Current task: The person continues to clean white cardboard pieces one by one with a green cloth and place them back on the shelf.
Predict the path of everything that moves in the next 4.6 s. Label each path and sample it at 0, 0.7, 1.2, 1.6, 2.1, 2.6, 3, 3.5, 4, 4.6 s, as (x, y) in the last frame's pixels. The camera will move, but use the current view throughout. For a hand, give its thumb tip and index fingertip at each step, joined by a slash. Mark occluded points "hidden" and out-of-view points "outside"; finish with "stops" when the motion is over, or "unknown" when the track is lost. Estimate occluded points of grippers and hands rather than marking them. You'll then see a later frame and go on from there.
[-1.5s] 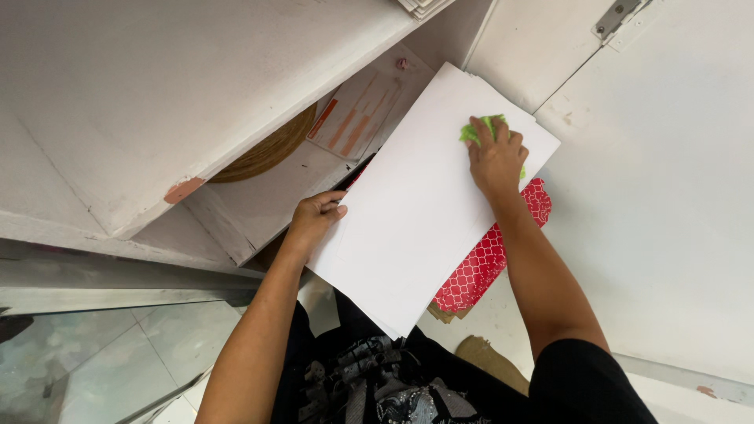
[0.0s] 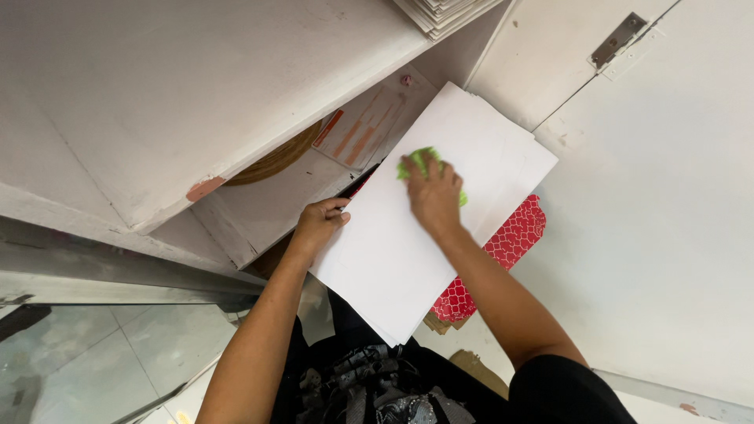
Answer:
green cloth: (425, 171) (417, 133) (448, 106) (441, 116) (386, 183) (357, 284) (428, 242) (423, 234) (455, 212) (506, 165)
stack of white cardboard sheets: (429, 210) (429, 208) (430, 211) (428, 210) (428, 207) (433, 200) (432, 204) (426, 214) (427, 218) (422, 225)
left hand: (346, 213)/(346, 203) (345, 214)/(346, 203) (345, 212)/(345, 200) (346, 213)/(346, 202) (343, 206)/(347, 201) (349, 216)/(345, 203) (349, 219)/(348, 201) (339, 217)/(342, 199) (340, 216)/(346, 200) (329, 218)/(329, 195)
right hand: (409, 183)/(405, 160) (398, 144)/(396, 125) (428, 105)/(433, 89) (425, 120)/(425, 102) (370, 195)/(368, 172) (345, 309)/(327, 284) (416, 261)/(404, 236) (408, 254)/(400, 226) (445, 229)/(439, 202) (493, 168)/(500, 149)

